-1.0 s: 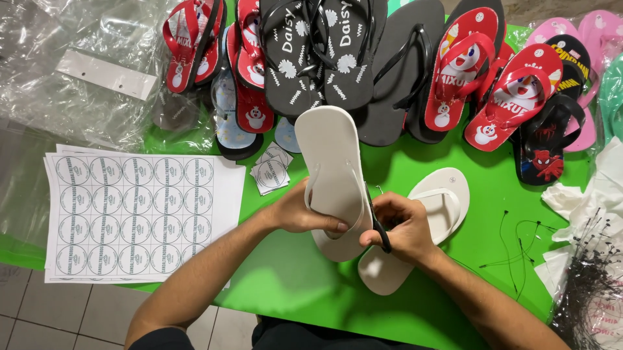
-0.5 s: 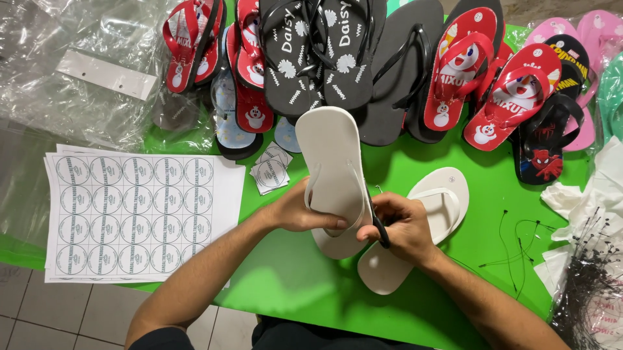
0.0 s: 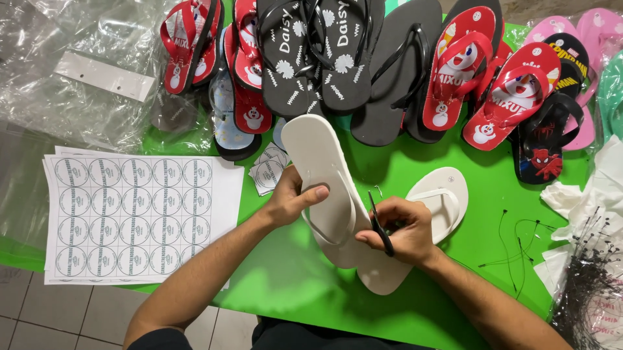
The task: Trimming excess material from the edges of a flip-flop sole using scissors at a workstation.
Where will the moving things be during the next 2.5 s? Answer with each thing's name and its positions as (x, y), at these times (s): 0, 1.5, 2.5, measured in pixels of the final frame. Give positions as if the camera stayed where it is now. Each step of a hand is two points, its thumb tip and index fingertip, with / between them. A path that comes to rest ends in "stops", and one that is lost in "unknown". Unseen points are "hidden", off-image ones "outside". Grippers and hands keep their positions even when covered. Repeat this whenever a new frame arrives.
white flip-flop: (328, 192) (316, 258) (333, 274)
black-handled scissors: (379, 225) (396, 200) (397, 201)
left hand: (326, 187)/(329, 188) (330, 199)/(335, 217) (349, 236)/(342, 214)
right hand: (356, 234)/(371, 220) (373, 204)/(386, 190) (376, 205)/(388, 197)

